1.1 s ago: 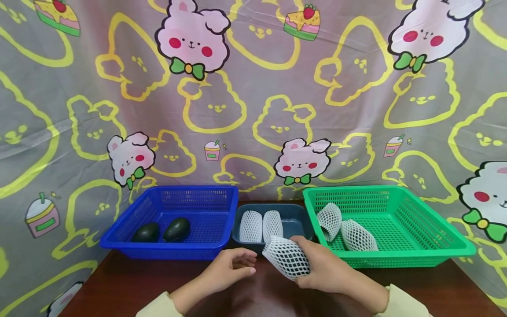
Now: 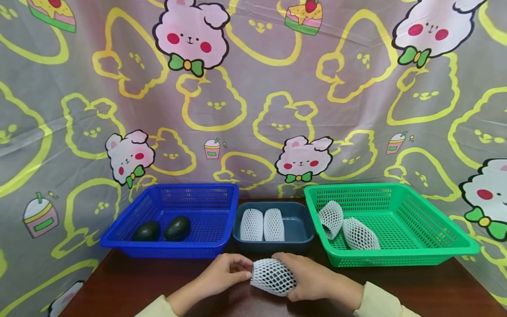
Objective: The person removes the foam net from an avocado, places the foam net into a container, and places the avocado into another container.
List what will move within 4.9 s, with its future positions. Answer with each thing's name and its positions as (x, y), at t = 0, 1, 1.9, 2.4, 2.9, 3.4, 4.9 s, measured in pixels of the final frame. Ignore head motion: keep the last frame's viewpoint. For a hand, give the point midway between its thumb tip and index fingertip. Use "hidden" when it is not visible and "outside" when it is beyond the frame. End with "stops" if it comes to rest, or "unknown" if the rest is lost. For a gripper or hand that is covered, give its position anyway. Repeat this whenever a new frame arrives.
dark green avocado: (276, 277) (278, 274) (280, 273) (281, 273) (279, 274) (276, 273) (256, 267)
left hand: (252, 271) (259, 271) (264, 269) (272, 273) (268, 276) (263, 277) (258, 268)

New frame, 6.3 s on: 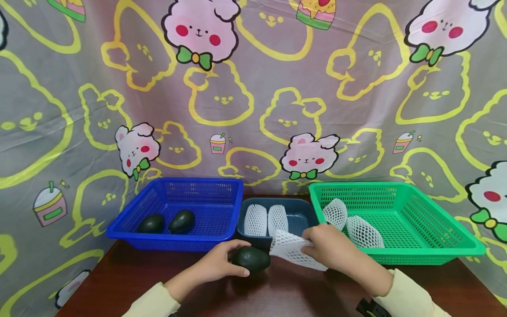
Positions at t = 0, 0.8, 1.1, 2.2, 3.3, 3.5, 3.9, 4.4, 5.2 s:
dark green avocado: (250, 259) (248, 260) (249, 260) (249, 261) (247, 259) (246, 258) (241, 259) (223, 241) (198, 214)
white foam net sleeve: (295, 250) (292, 208) (293, 206) (292, 210) (290, 210) (290, 208) (297, 218) stops
left hand: (250, 259) (248, 260) (249, 260) (248, 261) (247, 259) (244, 258) (239, 257) (220, 241) (197, 215)
right hand: (304, 252) (303, 208) (299, 205) (294, 219) (290, 218) (286, 217) (265, 216) (239, 229) (229, 234)

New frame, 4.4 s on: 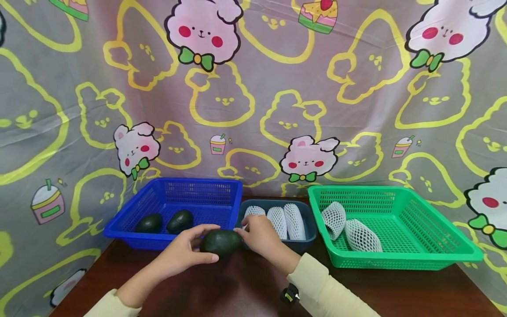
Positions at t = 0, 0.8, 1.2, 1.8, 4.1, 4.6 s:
dark green avocado: (222, 242) (197, 214) (195, 223) (196, 227) hidden (189, 231)
left hand: (218, 242) (196, 215) (194, 225) (193, 229) unknown
right hand: (237, 230) (227, 235) (226, 233) (226, 233) (245, 233) (273, 233)

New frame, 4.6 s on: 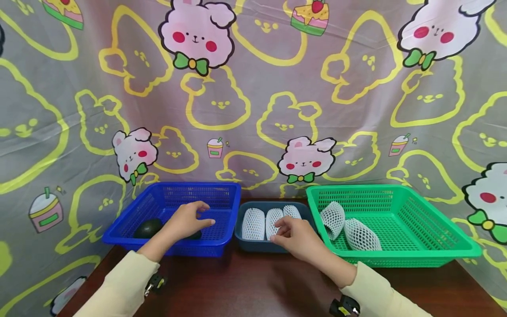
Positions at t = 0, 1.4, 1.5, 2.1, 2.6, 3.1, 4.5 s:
dark green avocado: (363, 237) (363, 237) (363, 237) (363, 237) (360, 237) (359, 234) (359, 214)
white foam net sleeve: (362, 236) (362, 236) (362, 236) (362, 236) (359, 235) (356, 232) (356, 212)
left hand: (211, 216) (312, 236) (315, 237) (326, 241) (327, 242) (327, 242) (322, 241)
right hand: (272, 235) (359, 215) (361, 215) (364, 224) (358, 233) (358, 244) (361, 226)

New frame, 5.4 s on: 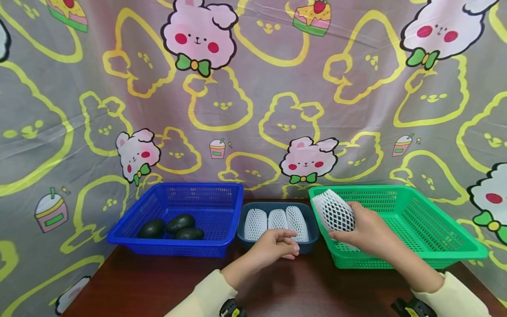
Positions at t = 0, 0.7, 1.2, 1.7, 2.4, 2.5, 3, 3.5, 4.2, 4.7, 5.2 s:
dark green avocado: (337, 216) (311, 234) (296, 254) (288, 266) (282, 273) (282, 273) (282, 272) (283, 272) (286, 272) stops
white foam net sleeve: (334, 213) (308, 232) (293, 252) (285, 265) (279, 272) (279, 272) (280, 271) (281, 271) (285, 272) (287, 271) (289, 270)
left hand: (299, 242) (278, 250) (265, 255) (258, 260) (255, 266) (255, 266) (265, 265) (266, 267) (267, 273) (275, 271) (276, 273)
right hand: (336, 222) (310, 239) (296, 257) (289, 269) (283, 276) (283, 275) (283, 274) (285, 272) (292, 274) stops

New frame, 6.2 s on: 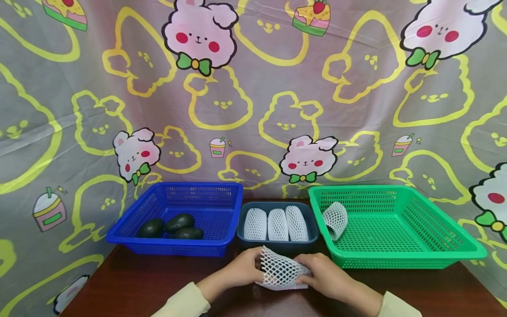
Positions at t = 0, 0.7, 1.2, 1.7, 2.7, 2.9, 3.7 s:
dark green avocado: (273, 268) (263, 264) (261, 266) (258, 265) (248, 262) stops
white foam net sleeve: (282, 269) (284, 268) (281, 269) (280, 269) (295, 254) (295, 248) (274, 211)
left hand: (268, 271) (264, 264) (264, 266) (261, 267) (246, 262) stops
right hand: (292, 275) (297, 271) (287, 271) (288, 274) (306, 254) (305, 249) (277, 216)

